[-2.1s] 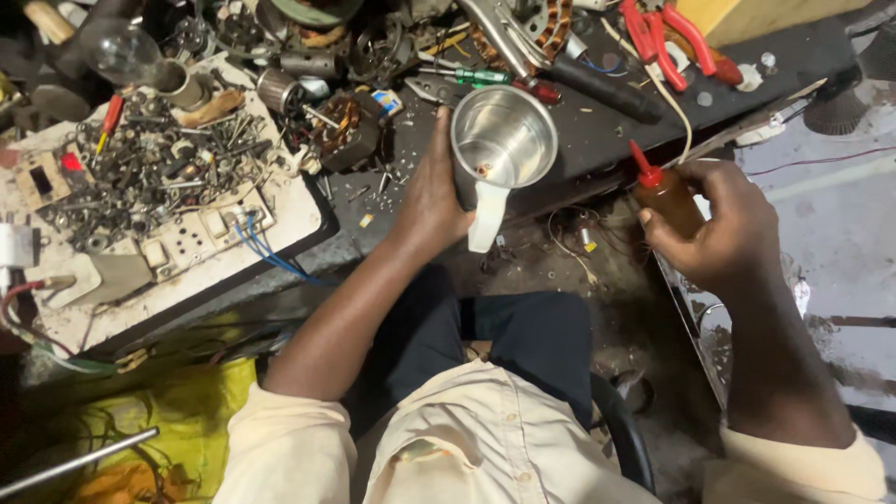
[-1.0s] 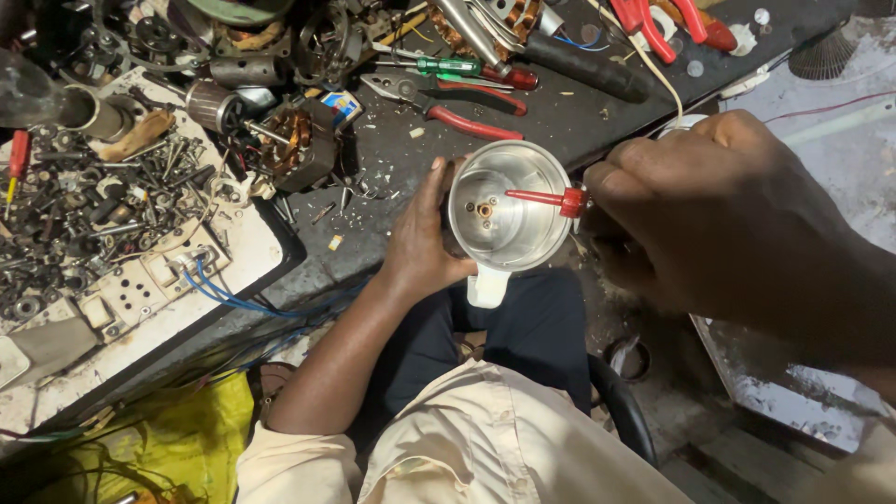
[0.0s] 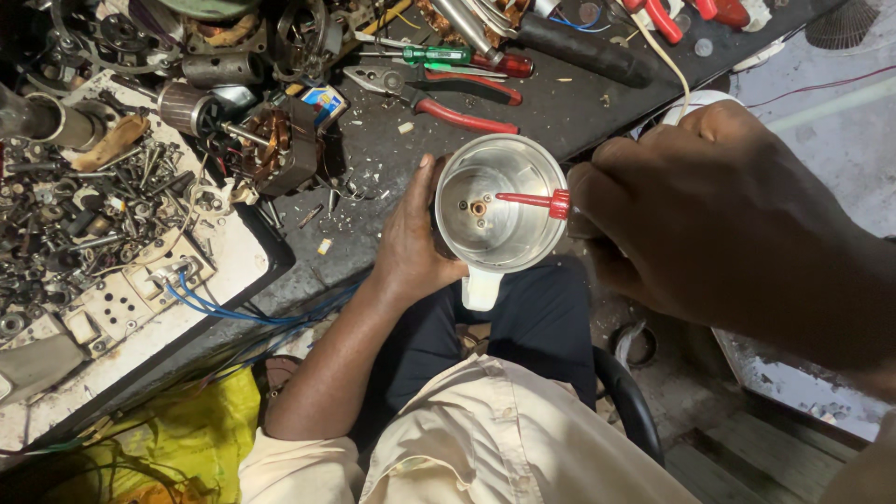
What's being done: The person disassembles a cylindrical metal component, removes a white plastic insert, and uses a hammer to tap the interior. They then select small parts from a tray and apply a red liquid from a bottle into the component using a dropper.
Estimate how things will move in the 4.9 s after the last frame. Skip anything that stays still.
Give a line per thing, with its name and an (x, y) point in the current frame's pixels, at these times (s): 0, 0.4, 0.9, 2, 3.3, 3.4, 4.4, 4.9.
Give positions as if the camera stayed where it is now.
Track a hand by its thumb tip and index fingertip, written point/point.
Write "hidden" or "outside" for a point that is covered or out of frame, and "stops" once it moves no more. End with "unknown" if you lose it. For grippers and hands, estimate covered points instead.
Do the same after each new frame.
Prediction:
oil bottle with red nozzle: (571, 206) (568, 204) (566, 208) (564, 207) (562, 202) (560, 202) (555, 203) (553, 203)
right hand: (596, 250)/(626, 203) (590, 254)/(604, 199) (584, 262)/(604, 202) (594, 265)/(600, 198) (598, 256)/(595, 194) stops

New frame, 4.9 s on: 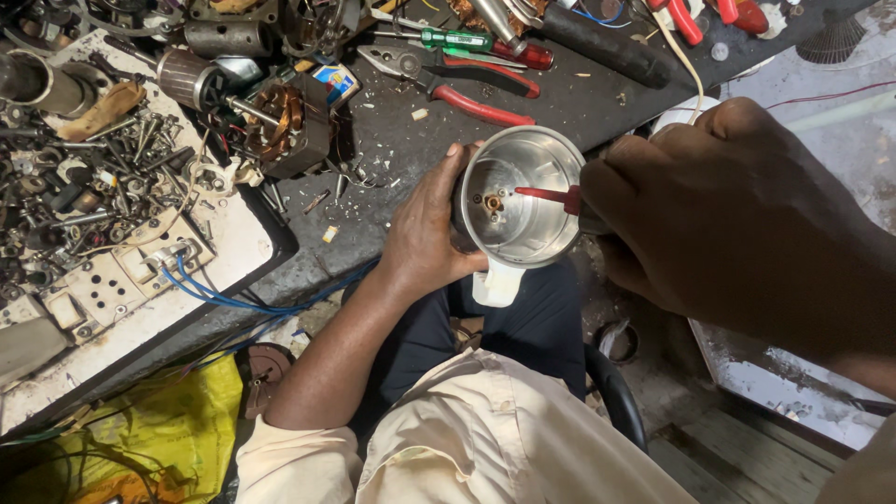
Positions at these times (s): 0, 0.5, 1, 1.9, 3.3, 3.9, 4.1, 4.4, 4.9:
oil bottle with red nozzle: (581, 202) (581, 203) (578, 202) (557, 202) (549, 209) (554, 204) (553, 205) (552, 203) (633, 162)
left hand: (505, 255)/(452, 147) (503, 252)/(452, 148) (501, 253)/(452, 148) (499, 253)/(451, 148) (507, 258)/(452, 147) (505, 261)/(452, 148) (509, 262)/(453, 149) (502, 255)/(452, 147) (503, 253)/(468, 137)
right hand: (610, 254)/(622, 195) (602, 254)/(611, 195) (601, 253)/(623, 199) (591, 254)/(600, 193) (590, 269)/(589, 207) (593, 260)/(597, 196) (592, 258)/(599, 197) (585, 252)/(596, 196) (604, 230)/(635, 192)

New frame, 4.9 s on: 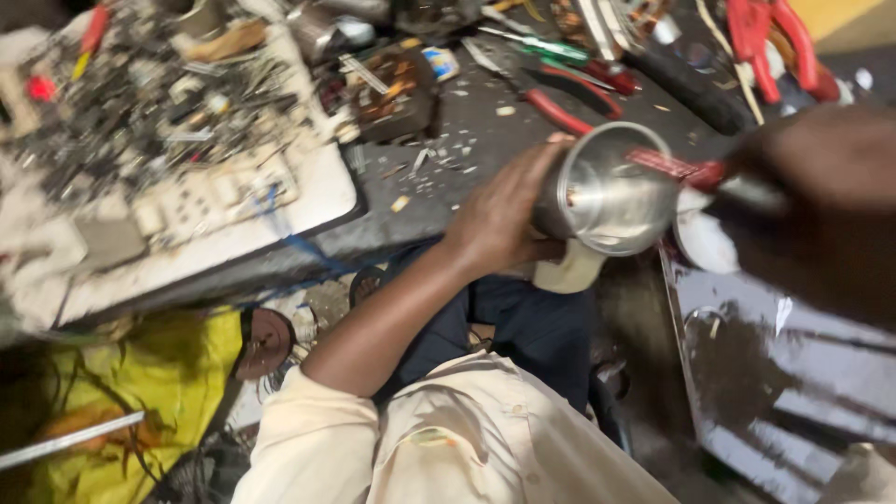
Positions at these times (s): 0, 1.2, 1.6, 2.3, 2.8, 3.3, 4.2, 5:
steel mixer jar with white handle: (605, 192) (568, 148) (559, 132) (468, 245) stops
green wire with yellow connector: hidden (113, 325) (113, 325) (113, 325) (121, 322) (145, 318) outside outside
left hand: (556, 256)/(556, 137) (569, 229)/(535, 114) (552, 185)/(501, 96) (255, 389)/(237, 371) (152, 308)/(115, 307) (138, 326)/(157, 309) outside outside

